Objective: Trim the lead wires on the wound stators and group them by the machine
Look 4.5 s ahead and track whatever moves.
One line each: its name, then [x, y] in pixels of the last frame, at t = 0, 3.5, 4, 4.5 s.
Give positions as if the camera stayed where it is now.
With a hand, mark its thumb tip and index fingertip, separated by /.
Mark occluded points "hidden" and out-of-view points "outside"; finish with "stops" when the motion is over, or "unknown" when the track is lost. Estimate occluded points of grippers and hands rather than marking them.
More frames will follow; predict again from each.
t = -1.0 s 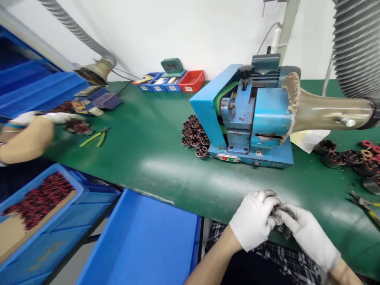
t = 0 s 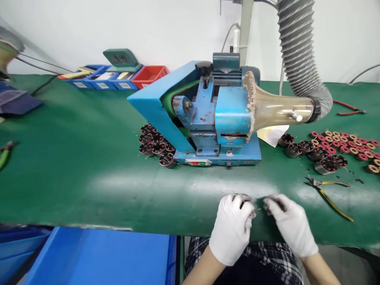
wound stator with metal ring: hidden [252, 228] [242, 209] [233, 203]
small dirty grey rag: hidden [272, 226] [259, 215] [260, 212]
left hand: [244, 217]/[252, 215] [255, 232]/[256, 212] [234, 215]/[247, 199] [242, 215]/[235, 193]
right hand: [266, 200]/[264, 204] [266, 207]/[264, 219] [250, 198]/[248, 211] [268, 190]/[259, 191]

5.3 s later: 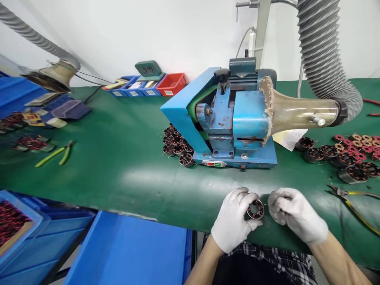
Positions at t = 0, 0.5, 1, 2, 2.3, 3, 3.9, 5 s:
small dirty grey rag: [277, 212] [276, 212] [275, 212] [305, 228] [271, 211] [272, 205] [292, 214] [278, 222]
left hand: [262, 224]/[259, 199] [260, 226]/[257, 199] [264, 223]/[258, 198] [264, 219]/[255, 199] [261, 216]/[255, 199] [255, 223]/[256, 197] [248, 228]/[247, 194] [257, 216]/[263, 216]
right hand: [270, 197]/[271, 205] [256, 206]/[254, 210] [263, 213]/[265, 216] [279, 236]/[284, 243] [257, 212]/[261, 218] [262, 204]/[257, 199] [274, 208]/[269, 203] [265, 203]/[271, 215]

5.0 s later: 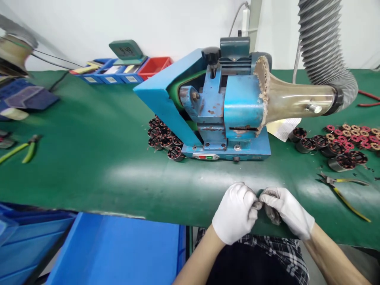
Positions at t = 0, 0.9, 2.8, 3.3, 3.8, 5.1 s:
wound stator with metal ring: hidden hidden hidden [255, 212] [246, 217] [243, 201]
small dirty grey rag: [272, 213] [271, 212] [281, 210] [281, 209] [274, 208] [270, 200]
right hand: [259, 195]/[264, 206] [266, 205]/[259, 205] [267, 205]/[265, 217] [269, 204]/[266, 216] [264, 200]/[260, 209] [258, 191]/[257, 197]

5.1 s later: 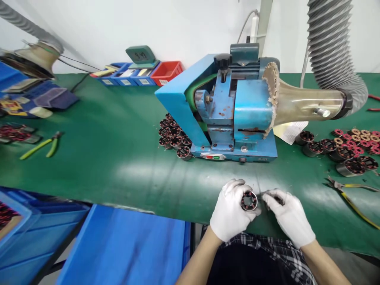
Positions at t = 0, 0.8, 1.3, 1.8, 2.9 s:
small dirty grey rag: [276, 202] [284, 203] [300, 209] [270, 215] [290, 194]
left hand: [257, 209]/[253, 193] [261, 215]/[250, 194] [257, 221]/[251, 187] [270, 225]/[259, 181] [253, 209]/[260, 207]
right hand: [264, 192]/[263, 198] [270, 203]/[267, 201] [279, 200]/[273, 200] [264, 214]/[255, 185] [280, 186]/[280, 192]

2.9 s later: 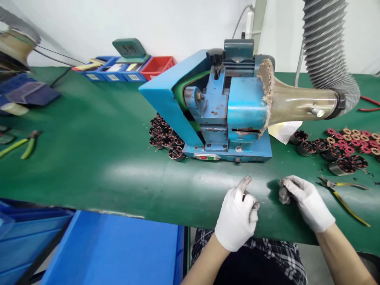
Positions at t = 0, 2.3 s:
small dirty grey rag: [284, 194] [276, 213]
left hand: [248, 211]/[255, 208] [255, 228]/[258, 226]
right hand: [275, 186]/[275, 193] [267, 207]/[261, 211]

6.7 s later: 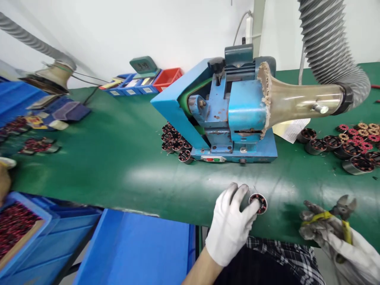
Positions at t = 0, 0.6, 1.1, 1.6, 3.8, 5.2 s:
wound stator with metal ring: [258, 204] hidden hidden hidden [241, 189] hidden
yellow-handled wire cutters: [334, 217] [287, 236] [297, 235] [307, 234] hidden [373, 238]
small dirty grey rag: [315, 223] [282, 254] [290, 248] [298, 242] hidden [265, 207]
left hand: [250, 214]/[258, 204] [263, 215]/[270, 213] [265, 211]/[270, 213] [269, 212]/[273, 208] [235, 223]/[225, 195] unknown
right hand: [320, 228]/[307, 217] [289, 249]/[279, 235] unknown

